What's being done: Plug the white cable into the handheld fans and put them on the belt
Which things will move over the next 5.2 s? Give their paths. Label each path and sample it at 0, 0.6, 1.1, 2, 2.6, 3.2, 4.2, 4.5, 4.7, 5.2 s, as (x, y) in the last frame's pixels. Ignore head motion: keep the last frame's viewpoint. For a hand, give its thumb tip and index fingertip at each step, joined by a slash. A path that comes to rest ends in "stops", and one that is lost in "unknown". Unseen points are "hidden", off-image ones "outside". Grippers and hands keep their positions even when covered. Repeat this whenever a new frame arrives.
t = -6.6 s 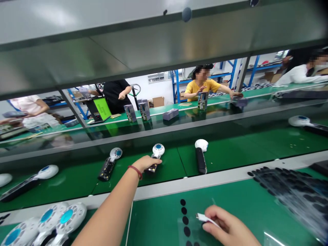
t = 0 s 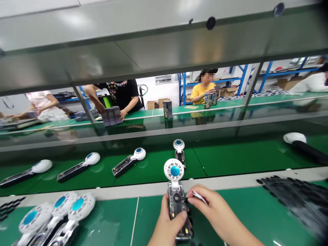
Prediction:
white charging cable: (200, 197) (192, 203) (189, 208) (189, 209) (197, 193) (196, 209) (201, 195) (193, 203) (192, 205) (191, 208)
handheld fan with white head and black handle: (177, 198) (182, 198) (182, 199) (175, 200) (153, 176) (156, 152) (169, 150) stops
handheld fan with white head and black handle: (130, 161) (130, 161) (130, 161) (130, 161) (130, 161) (130, 161) (178, 196) (180, 195) stops
left hand: (186, 208)/(172, 194) (193, 220)/(178, 198) (190, 221)/(178, 198) (169, 195)/(182, 204) (150, 180)/(157, 184) (158, 150)/(156, 148) (186, 205)/(172, 193) (189, 218)/(175, 194) stops
right hand: (190, 197)/(190, 203) (186, 202)/(184, 211) (189, 207)/(180, 207) (188, 207)/(192, 216) (194, 194)/(198, 210) (196, 211)/(189, 214) (194, 197)/(195, 202) (189, 203)/(184, 209) (190, 205)/(185, 212) (191, 207)/(183, 212)

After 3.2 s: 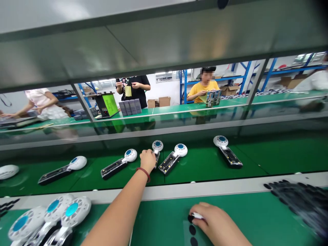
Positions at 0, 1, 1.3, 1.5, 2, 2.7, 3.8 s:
white charging cable: (198, 216) (204, 202) (196, 211) (194, 214) (193, 217) (197, 214) (192, 222)
handheld fan with white head and black handle: (156, 153) (170, 153) stops
handheld fan with white head and black handle: (173, 158) (180, 207) (183, 207) stops
left hand: (158, 151)/(156, 148) (188, 213)/(172, 197) (191, 227)/(176, 199) stops
right hand: (198, 218)/(191, 221) (197, 204)/(198, 209) (191, 211)/(186, 218) (192, 213)/(187, 221) (193, 216)/(184, 222) (191, 211)/(187, 218) (195, 219)/(183, 221)

